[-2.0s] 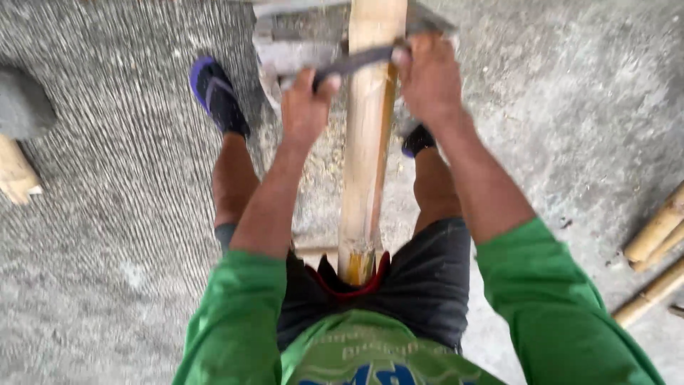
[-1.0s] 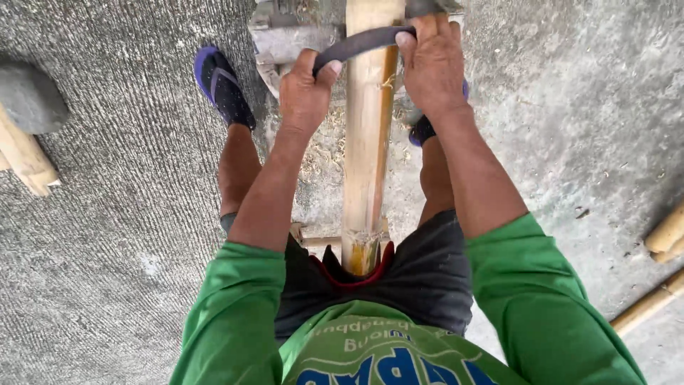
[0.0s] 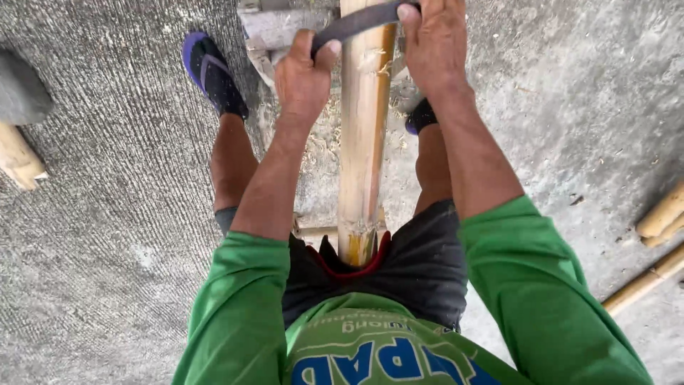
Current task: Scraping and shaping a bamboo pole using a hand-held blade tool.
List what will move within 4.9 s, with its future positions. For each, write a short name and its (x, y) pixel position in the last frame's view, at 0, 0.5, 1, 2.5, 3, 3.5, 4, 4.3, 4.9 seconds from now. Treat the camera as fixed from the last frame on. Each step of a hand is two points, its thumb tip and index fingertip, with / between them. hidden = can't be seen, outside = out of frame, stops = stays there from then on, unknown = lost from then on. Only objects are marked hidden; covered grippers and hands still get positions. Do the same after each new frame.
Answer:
curved dark metal scraper blade: (361, 19) (364, 24) (369, 9) (364, 63) (361, 29) (364, 17) (358, 35) (359, 9) (364, 15)
left hand: (328, 53)/(319, 52) (335, 52)/(322, 52) (335, 46)/(323, 43) (336, 79)/(323, 78) (339, 44)/(331, 48) (345, 42)/(334, 43) (340, 49)/(335, 51) (336, 50)/(329, 60) (342, 49)/(327, 48)
right hand: (405, 14)/(412, 11) (405, 22)/(413, 22) (406, 17)/(413, 22) (401, 49)/(412, 57) (401, 6)/(416, 6) (397, 2)/(414, 8) (393, 1)/outside (392, 1)/(405, 7) (403, 8)/(413, 18)

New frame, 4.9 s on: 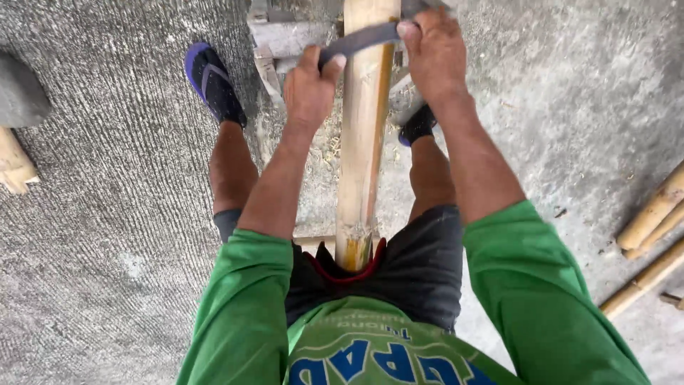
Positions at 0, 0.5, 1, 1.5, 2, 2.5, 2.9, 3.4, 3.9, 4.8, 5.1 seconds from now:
curved dark metal scraper blade: (361, 37) (357, 30) (359, 30) (355, 18) (368, 89) (368, 75) (362, 78) (356, 85) (354, 72) (354, 56) (358, 54)
left hand: (340, 68)/(324, 67) (334, 67)/(323, 65) (335, 69)/(324, 74) (331, 63)/(319, 68) (332, 101)/(336, 87) (321, 29)/(291, 20) (310, 26)/(295, 10) (290, 23)/(298, 27) (281, 24)/(287, 34) (277, 28)/(287, 34) (292, 32)/(296, 31)
right hand: (399, 32)/(408, 42) (399, 30)/(410, 35) (391, 27)/(403, 34) (391, 12)/(402, 18) (415, 36)/(414, 45) (416, 52)/(423, 48) (423, 51)/(431, 43) (422, 53)/(426, 50) (412, 36)/(419, 24) (404, 42)/(406, 31) (410, 34)/(414, 23)

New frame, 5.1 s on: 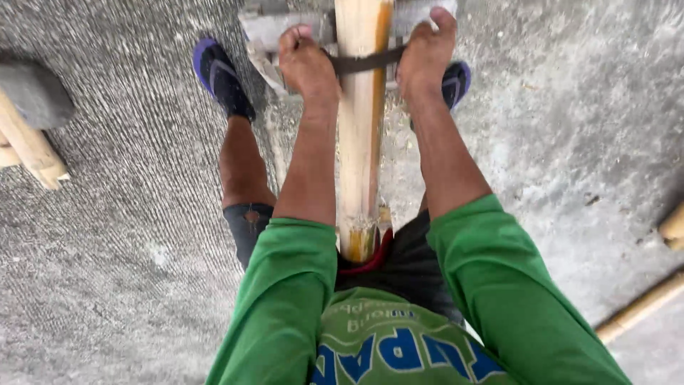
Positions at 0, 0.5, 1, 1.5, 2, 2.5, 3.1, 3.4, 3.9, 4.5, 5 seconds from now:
curved dark metal scraper blade: (368, 62) (373, 66) (377, 41) (380, 18) (379, 26) (377, 48) (371, 30) (367, 4) outside (371, 7) (365, 38)
left hand: (299, 43)/(303, 41) (313, 47)/(308, 38) (317, 40)/(312, 27) (318, 17)/(320, 12) (305, 8)/(312, 9) (347, 62)/(332, 36) (338, 45)/(331, 46) (335, 44)/(333, 50) (336, 34)/(341, 42) (338, 50)/(330, 48) (336, 64)/(330, 67)
right hand: (422, 38)/(428, 26) (430, 7)/outside outside outside/(457, 2) (472, 3)/(459, 5) (454, 2)/outside (421, 11)/(432, 13) (415, 12)/(427, 22) (414, 12)/(428, 22) (413, 13)/(419, 9) (402, 15)/(412, 22)

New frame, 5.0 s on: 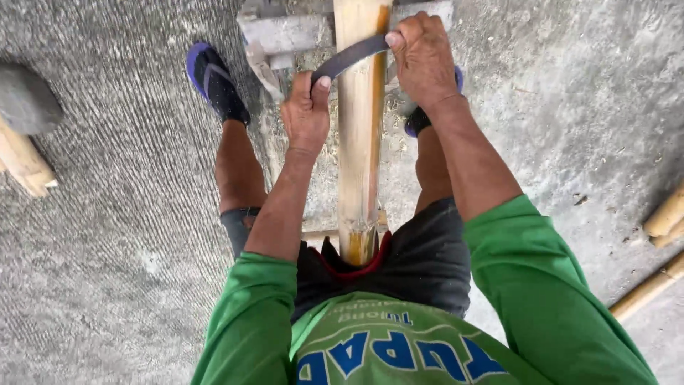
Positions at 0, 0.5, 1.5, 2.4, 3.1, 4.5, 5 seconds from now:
curved dark metal scraper blade: (352, 55) (347, 68) (350, 37) (350, 37) (346, 74) (345, 25) (345, 69)
left hand: (324, 80)/(319, 82) (325, 87)/(322, 86) (328, 77)/(327, 85) (322, 69)/(326, 78) (315, 93)/(321, 98) (312, 62)/(307, 60) (312, 68)/(311, 73)
right hand: (387, 32)/(396, 38) (383, 37)/(394, 45) (380, 23)/(393, 31) (390, 35)/(399, 49) (386, 71)/(397, 84) (383, 27)/(393, 35) (385, 56)/(393, 64)

